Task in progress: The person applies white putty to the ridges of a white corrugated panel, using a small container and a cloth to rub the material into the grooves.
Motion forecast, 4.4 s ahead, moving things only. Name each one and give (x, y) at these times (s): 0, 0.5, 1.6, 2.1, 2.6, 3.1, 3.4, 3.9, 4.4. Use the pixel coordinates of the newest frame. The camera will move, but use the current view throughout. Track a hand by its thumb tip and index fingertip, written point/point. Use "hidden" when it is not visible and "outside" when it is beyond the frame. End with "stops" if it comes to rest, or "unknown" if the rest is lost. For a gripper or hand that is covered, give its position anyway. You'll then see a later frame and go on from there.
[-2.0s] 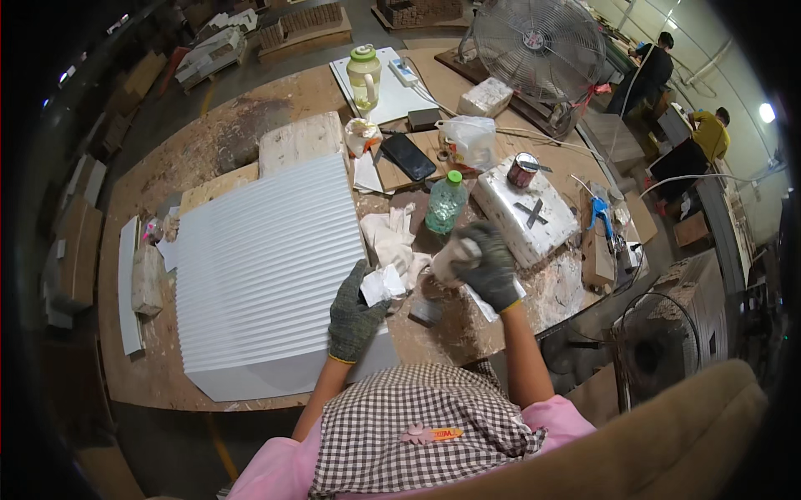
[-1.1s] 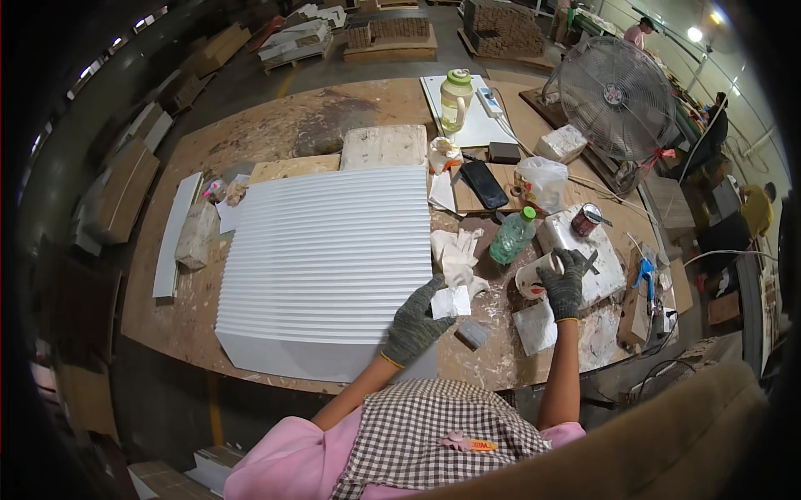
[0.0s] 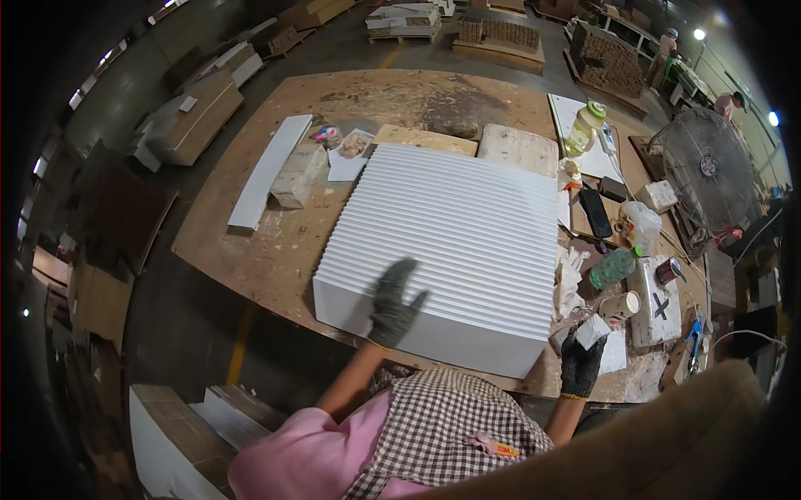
small white sandpaper piece: (591, 331) (526, 263) hidden hidden hidden hidden hidden hidden hidden
left hand: (425, 292)/(416, 264) (358, 264)/(354, 247) (352, 269)/(353, 258) stops
right hand: (604, 338)/(596, 320) (530, 271)/(524, 254) (482, 171)/(487, 163) (537, 181)/(543, 182) (560, 192)/(565, 191) (552, 186)/(558, 185) (558, 189)/(564, 188) (477, 178)/(479, 172) (522, 189)/(527, 187)

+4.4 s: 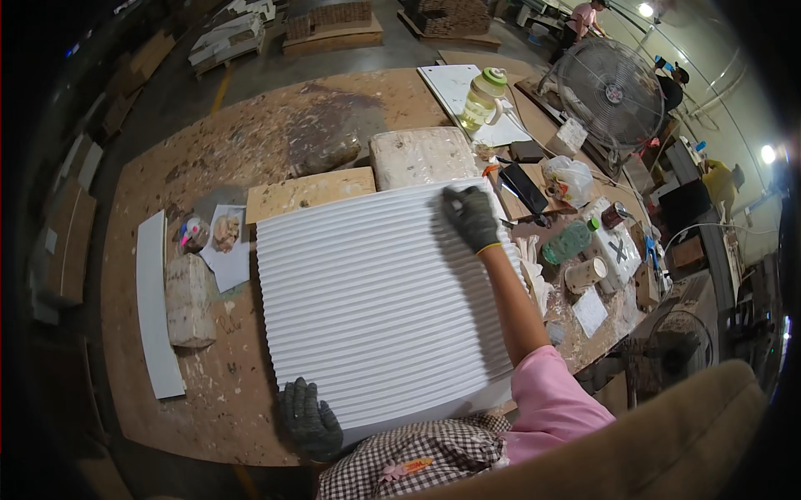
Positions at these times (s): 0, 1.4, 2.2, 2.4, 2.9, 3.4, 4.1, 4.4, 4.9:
right hand: (449, 203)/(453, 199) (446, 205)/(450, 192) (439, 213)/(442, 206) (494, 193)/(501, 191) (503, 197)/(508, 195) (483, 191)/(486, 186) (339, 216)/(342, 210) (454, 186)/(461, 188) (344, 221)/(345, 214)

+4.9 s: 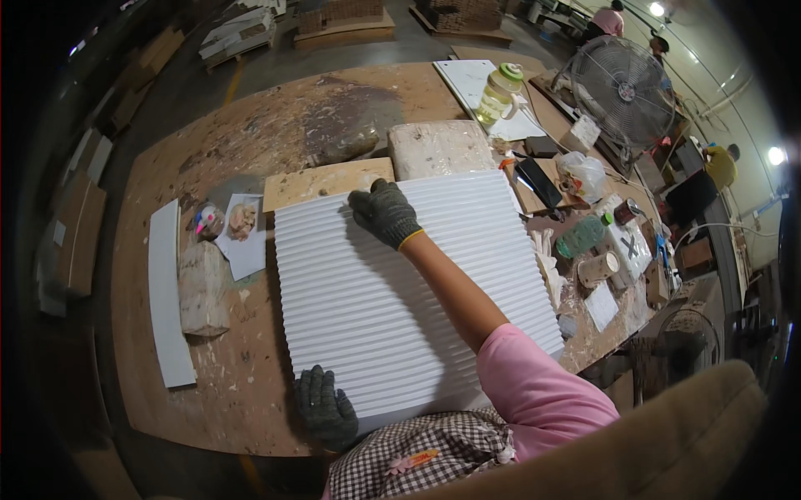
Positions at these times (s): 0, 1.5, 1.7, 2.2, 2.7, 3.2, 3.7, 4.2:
right hand: (365, 208)/(366, 201) (483, 206)/(486, 198) (459, 208)/(459, 200) (518, 200)/(522, 193) (523, 199)/(527, 187) (382, 238)/(387, 236) (513, 212)/(517, 203) (390, 232)/(394, 231)

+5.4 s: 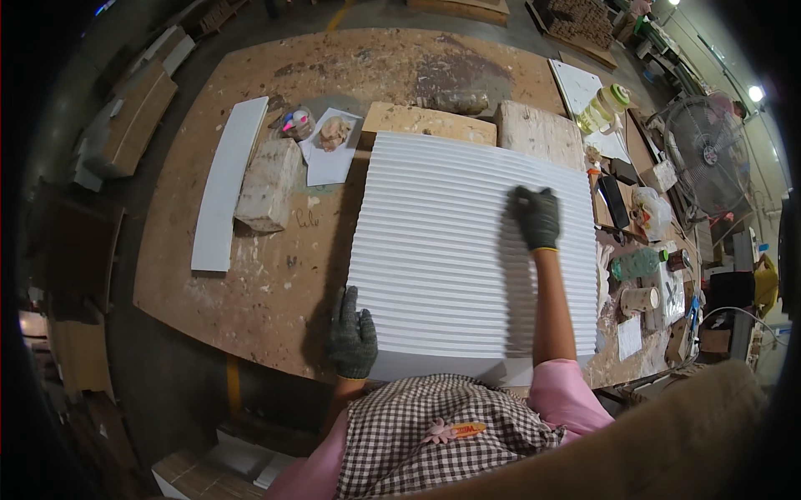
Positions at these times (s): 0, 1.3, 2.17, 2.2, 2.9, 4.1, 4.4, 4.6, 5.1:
right hand: (512, 201)/(512, 194) (562, 250)/(568, 239) (397, 224)/(398, 220) (421, 222)/(423, 218) (396, 200)/(397, 195) (591, 192)/(589, 180) (585, 184)/(579, 171) (572, 173)/(566, 159) (569, 183)/(561, 169)

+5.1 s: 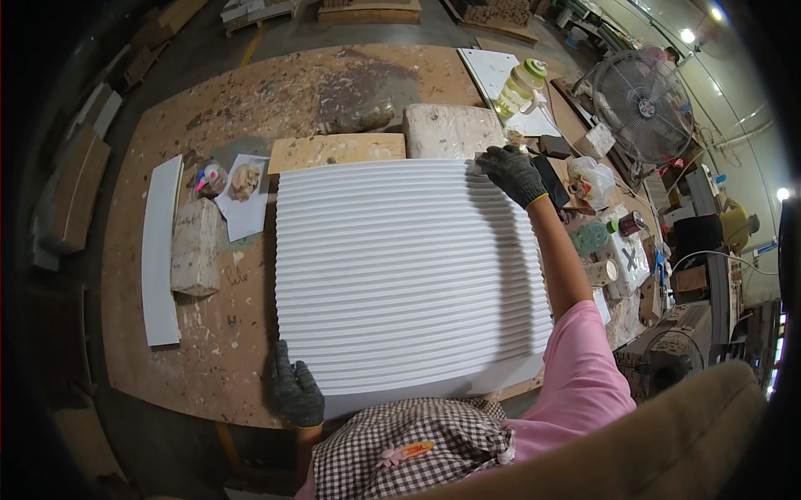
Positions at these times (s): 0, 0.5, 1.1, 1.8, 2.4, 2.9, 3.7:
small white sandpaper piece: hidden (424, 191) (401, 210) hidden hidden hidden hidden
right hand: (493, 175)/(481, 162) (435, 203)/(433, 188) (418, 216)/(422, 210) (525, 201)/(531, 202) (513, 176)/(517, 172) (516, 172)/(522, 167) (381, 176)/(386, 169)

